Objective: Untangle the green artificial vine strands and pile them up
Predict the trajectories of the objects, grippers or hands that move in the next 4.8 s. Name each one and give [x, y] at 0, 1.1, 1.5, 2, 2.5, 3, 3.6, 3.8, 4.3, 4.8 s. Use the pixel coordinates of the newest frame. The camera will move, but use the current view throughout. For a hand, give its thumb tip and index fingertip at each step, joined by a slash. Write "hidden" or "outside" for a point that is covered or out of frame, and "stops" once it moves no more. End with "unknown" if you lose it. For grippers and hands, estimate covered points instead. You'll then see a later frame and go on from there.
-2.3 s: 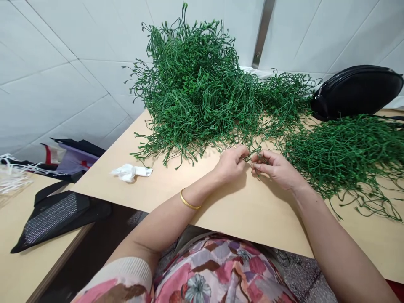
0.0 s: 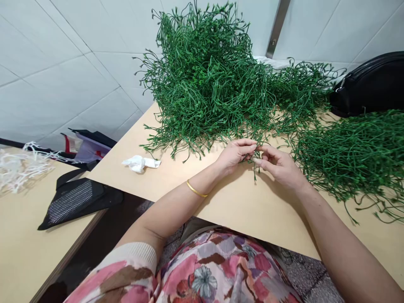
green vine strand: hidden hidden [276, 159] [270, 164] [273, 149] [333, 135] hidden hidden hidden hidden
left hand: [259, 148]/[257, 146] [262, 150]/[253, 153] [261, 152]/[254, 153] [260, 151]/[255, 154] [253, 144]/[249, 148] [255, 147]/[252, 148] [261, 155]/[258, 157] [260, 160]/[259, 159] [249, 155]/[250, 157] [262, 150]/[254, 155]
right hand: [256, 160]/[253, 153] [257, 156]/[258, 153] [259, 153]/[258, 159] [259, 157]/[257, 163] [264, 157]/[263, 166] [322, 137]/[320, 137] [260, 156]/[258, 160] [262, 155]/[265, 166] [259, 166]/[263, 177] [260, 153]/[257, 156]

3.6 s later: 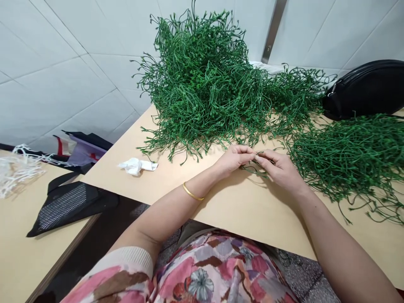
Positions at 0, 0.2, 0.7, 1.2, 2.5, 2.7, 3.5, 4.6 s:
small tangle of green vine strands: [254, 165] [254, 166] [248, 161] [252, 161] [259, 157] [260, 157] [266, 155] [255, 158]
left hand: [258, 157]/[255, 160] [256, 162]/[256, 161] [246, 157]/[247, 159] [259, 152]/[251, 157] [254, 159]/[259, 160] [256, 163]/[258, 165] [258, 159]/[261, 156] [259, 154]/[252, 154]
right hand: [256, 158]/[255, 163] [259, 157]/[261, 168] [256, 168]/[260, 179] [257, 156]/[254, 158] [330, 142]/[345, 132] [266, 160]/[263, 156] [277, 146]/[277, 159] [265, 156]/[264, 164]

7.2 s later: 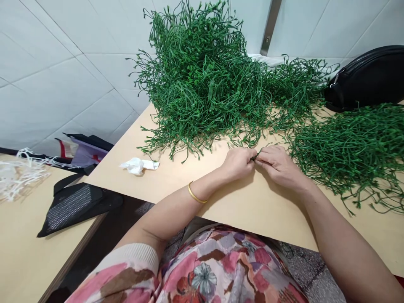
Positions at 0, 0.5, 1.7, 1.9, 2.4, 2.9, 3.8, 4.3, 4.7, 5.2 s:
small tangle of green vine strands: [256, 156] [256, 155] [267, 158] [264, 156] [262, 158] [258, 162] [255, 159] [253, 151] [245, 151] hidden
small clump of green vine strands: hidden hidden hidden hidden hidden hidden hidden [252, 135] [249, 138] [253, 152]
left hand: [251, 162]/[252, 166] [250, 157]/[251, 158] [266, 153]/[252, 160] [265, 158]/[256, 161] [261, 155]/[258, 160] [252, 160]/[247, 166] [251, 159]/[246, 163] [252, 140]/[248, 151] [241, 124]/[240, 137] [252, 139]/[247, 147]
right hand: [258, 161]/[260, 169] [264, 162]/[267, 170] [278, 138]/[278, 147] [272, 140]/[274, 150] [263, 150]/[265, 159] [259, 159]/[264, 167] [257, 160]/[266, 170] [279, 141]/[275, 136] [257, 150]/[255, 154] [275, 156]/[271, 157]

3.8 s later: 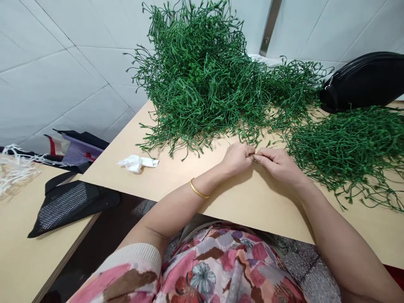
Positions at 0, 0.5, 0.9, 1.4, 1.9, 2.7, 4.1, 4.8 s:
small tangle of green vine strands: [254, 157] [253, 150] [245, 149] hidden hidden hidden hidden hidden
small clump of green vine strands: hidden [251, 133] [249, 137] [252, 151] [249, 170] [249, 170] [247, 160] [248, 162]
green vine strand: hidden hidden hidden hidden [262, 147] [257, 150] [370, 120] hidden
left hand: [251, 157]/[245, 162] [251, 139]/[247, 149] [241, 123]/[241, 135] [252, 138]/[247, 145] [253, 147]/[247, 154] [256, 152]/[254, 147] [247, 136]/[243, 143] [242, 126]/[239, 133]
right hand: [256, 159]/[265, 167] [278, 140]/[274, 135] [256, 148]/[254, 153] [273, 155]/[270, 156] [272, 143]/[266, 146] [260, 148]/[257, 153] [369, 121]/[348, 132] [247, 153]/[252, 161]

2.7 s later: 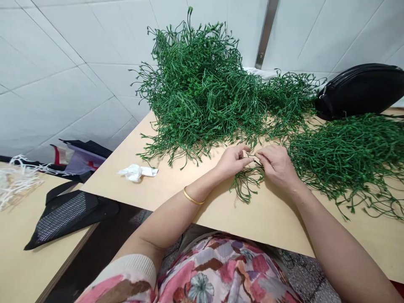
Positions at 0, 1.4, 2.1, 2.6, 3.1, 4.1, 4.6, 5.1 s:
small clump of green vine strands: [247, 178] [245, 168] [246, 170] [247, 170] [259, 165] [252, 154] [250, 158] [250, 159]
green vine strand: [255, 158] [363, 128] hidden hidden hidden hidden hidden hidden
left hand: [254, 160]/[252, 155] [245, 145]/[241, 151] [239, 135]/[237, 142] [242, 141]/[237, 144] [254, 160]/[251, 155] [249, 151]/[240, 153] [252, 148]/[247, 148] [252, 160]/[250, 160]
right hand: [258, 156]/[255, 161] [361, 130]/[343, 140] [244, 161]/[250, 169] [246, 166]/[247, 168] [261, 153]/[264, 152] [264, 149]/[264, 148] [264, 146]/[260, 153] [258, 160]/[253, 157]

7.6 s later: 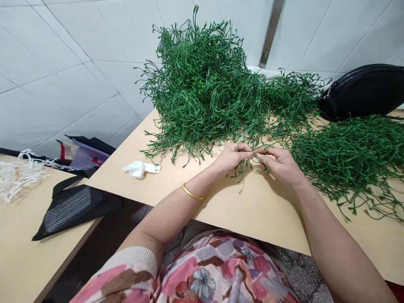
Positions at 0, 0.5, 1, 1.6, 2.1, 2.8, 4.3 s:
left hand: [257, 155]/[251, 158] [256, 157]/[254, 161] [254, 161]/[254, 166] [254, 156]/[250, 161] [256, 161]/[250, 161] [251, 167]/[252, 170] [251, 162]/[253, 162]
right hand: [257, 156]/[253, 157] [256, 155]/[255, 161] [258, 163]/[259, 169] [257, 158]/[260, 164] [256, 157]/[257, 162] [255, 165]/[253, 169] [252, 158]/[253, 161]

